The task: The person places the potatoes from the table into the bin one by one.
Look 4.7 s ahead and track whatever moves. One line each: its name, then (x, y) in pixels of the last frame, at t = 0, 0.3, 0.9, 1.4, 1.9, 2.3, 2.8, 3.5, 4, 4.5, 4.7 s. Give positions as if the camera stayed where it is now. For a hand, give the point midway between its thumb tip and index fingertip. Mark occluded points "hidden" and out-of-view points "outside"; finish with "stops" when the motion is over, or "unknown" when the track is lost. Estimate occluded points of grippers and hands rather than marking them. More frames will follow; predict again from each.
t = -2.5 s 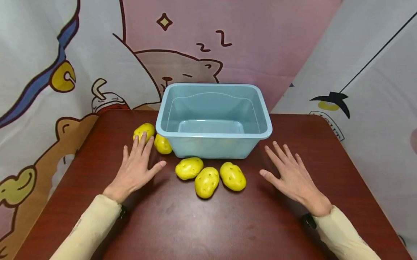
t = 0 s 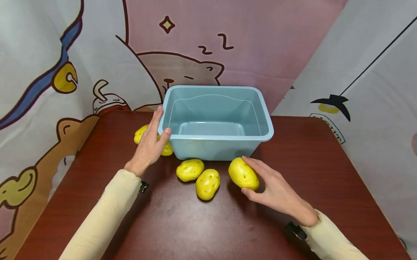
yellow potato: (244, 174) (247, 170) (249, 139) (242, 117) (237, 115) (229, 123) (233, 132) stops
right hand: (247, 174) (250, 171) (254, 141) (246, 117) (239, 115) (235, 113) (246, 134) (214, 183) (208, 184) (209, 186) (208, 187)

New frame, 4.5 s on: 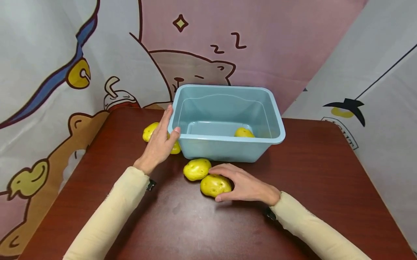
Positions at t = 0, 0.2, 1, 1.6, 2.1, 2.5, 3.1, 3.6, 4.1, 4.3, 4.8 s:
yellow potato: (216, 186) (216, 186) (218, 184) (225, 182) (229, 179) (235, 172) (243, 161) (249, 142) (250, 121) (247, 116) (237, 115)
right hand: (217, 187) (216, 188) (219, 185) (224, 183) (230, 181) (235, 174) (243, 162) (251, 143) (252, 120) (249, 115) (239, 113)

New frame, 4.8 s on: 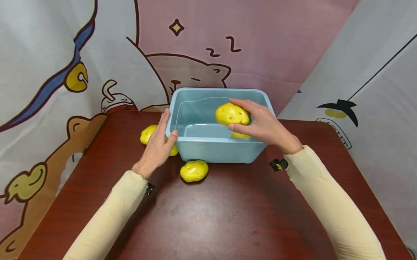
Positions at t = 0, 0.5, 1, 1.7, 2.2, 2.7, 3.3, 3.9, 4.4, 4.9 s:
yellow potato: (233, 116) (226, 123) (219, 127) stops
yellow potato: (194, 171) (194, 171) (194, 171) (194, 171) (194, 171) (194, 171) (194, 171) (195, 171) (196, 180) (197, 182)
left hand: (178, 120) (178, 120) (178, 120) (175, 122) (169, 138) (174, 155) (191, 170) (201, 175) (203, 179) (205, 183)
right hand: (234, 114) (229, 116) (264, 114) (276, 120) unknown

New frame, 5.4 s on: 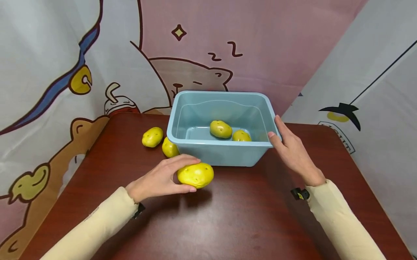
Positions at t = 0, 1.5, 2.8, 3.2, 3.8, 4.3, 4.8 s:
yellow potato: (195, 175) (201, 123) (195, 140) stops
left hand: (203, 177) (210, 122) (166, 128) (161, 137) (162, 127) (161, 134) (163, 138)

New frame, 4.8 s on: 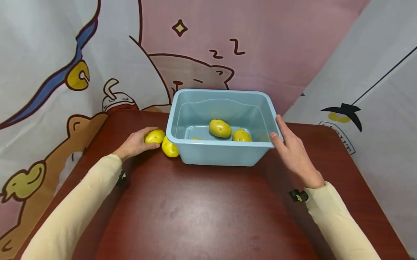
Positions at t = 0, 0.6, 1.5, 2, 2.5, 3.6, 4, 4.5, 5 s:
yellow potato: (155, 137) (149, 131) (146, 127) (154, 125) (173, 120) (202, 124) (217, 136) stops
left hand: (162, 137) (157, 130) (154, 126) (162, 125) (182, 120) (210, 124) (196, 106) (163, 125) (162, 126)

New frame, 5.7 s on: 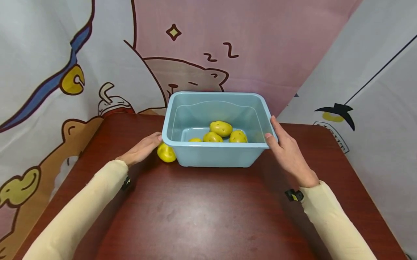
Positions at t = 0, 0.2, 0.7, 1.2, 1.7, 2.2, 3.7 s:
yellow potato: (167, 152) (165, 156) (160, 166) (162, 167) (161, 168) (170, 172) (194, 123)
left hand: (170, 136) (167, 144) (160, 162) (171, 167) (171, 168) (180, 174) (203, 122)

